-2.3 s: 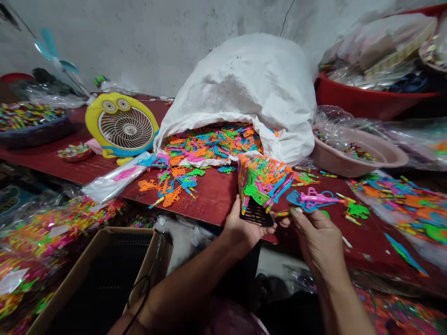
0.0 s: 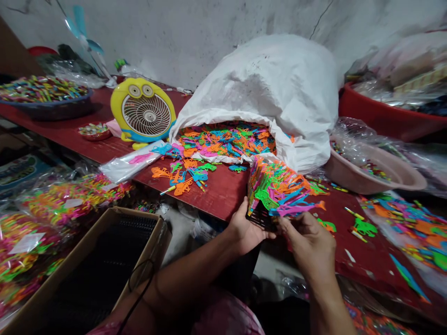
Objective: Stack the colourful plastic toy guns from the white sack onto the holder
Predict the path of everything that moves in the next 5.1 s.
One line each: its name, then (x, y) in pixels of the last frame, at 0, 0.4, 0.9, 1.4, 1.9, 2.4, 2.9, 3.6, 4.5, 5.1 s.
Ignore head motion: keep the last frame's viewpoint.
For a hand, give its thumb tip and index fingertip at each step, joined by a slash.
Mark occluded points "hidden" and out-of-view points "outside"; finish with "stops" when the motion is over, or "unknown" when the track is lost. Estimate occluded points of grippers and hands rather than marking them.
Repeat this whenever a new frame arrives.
black holder stacked with colourful toy guns: (275, 193) (270, 189) (271, 188) (274, 192) (272, 193) (274, 189) (266, 189) (250, 181) (253, 183) (258, 179)
bunch of blue and pink toy guns: (296, 207) (318, 219) (310, 218) (291, 213) (279, 215) hidden hidden hidden hidden hidden
bunch of blue and green toy guns: hidden hidden hidden hidden hidden hidden hidden (267, 203) (269, 206) (311, 206)
left hand: (247, 197)/(277, 204) (245, 195)/(276, 207) (244, 195)/(274, 204) (245, 198)/(272, 205) (247, 201)/(273, 208) (252, 192)/(280, 207) (247, 196)/(269, 201) (241, 191)/(259, 197) (241, 190)/(262, 199) (247, 189)/(268, 198)
right hand: (281, 218)/(285, 224) (291, 219)/(295, 219) (286, 219)/(288, 217) (277, 220)/(277, 223) (272, 222)/(272, 222) (282, 211)/(284, 221) (270, 209)/(269, 208) (281, 201)/(278, 201) (273, 214)/(276, 216) (303, 216)/(305, 217)

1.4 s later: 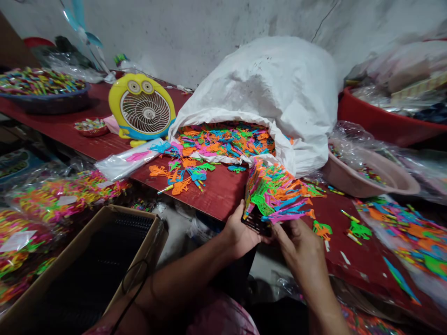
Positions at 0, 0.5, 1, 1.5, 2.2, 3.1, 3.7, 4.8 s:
black holder stacked with colourful toy guns: (272, 194) (270, 195) (273, 190) (264, 191) (249, 182) (251, 184) (257, 180) (270, 187)
bunch of blue and pink toy guns: (289, 215) (277, 217) hidden hidden hidden hidden hidden hidden
bunch of blue and green toy guns: hidden hidden hidden hidden (265, 204) (267, 207) (308, 208) (308, 209)
left hand: (243, 199)/(270, 206) (245, 202)/(271, 209) (250, 193)/(279, 208) (246, 197)/(268, 202) (240, 192)/(258, 198) (239, 191)/(261, 201) (245, 190)/(266, 200) (248, 191)/(277, 201)
right hand: (275, 221)/(275, 225) (270, 224)/(270, 224) (281, 213)/(282, 222) (268, 211)/(267, 210) (279, 202)/(276, 202) (270, 215)/(273, 218) (301, 218)/(302, 219) (290, 220)/(291, 215)

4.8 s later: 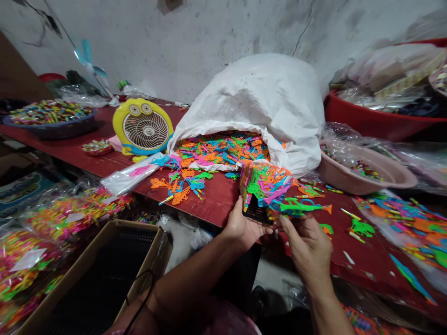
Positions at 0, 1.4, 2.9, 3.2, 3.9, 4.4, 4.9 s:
black holder stacked with colourful toy guns: (263, 190) (262, 194) (259, 202) (258, 202) (258, 206) (242, 200) (239, 189)
bunch of blue and green toy guns: (297, 207) (281, 227) hidden hidden hidden hidden hidden
left hand: (243, 196)/(270, 203) (249, 215)/(268, 228) unknown
right hand: (282, 220)/(283, 215) (280, 230)/(276, 227) (283, 236)/(277, 227) (284, 238)/(277, 231) (270, 239)/(267, 222) (242, 258)/(247, 227) (236, 241)/(234, 213)

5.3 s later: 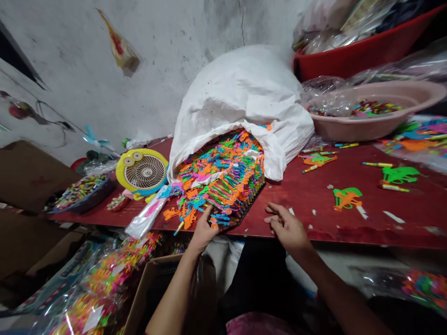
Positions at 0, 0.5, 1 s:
right hand: (270, 218)/(266, 204) (260, 217)/(253, 207) (246, 248)/(238, 238)

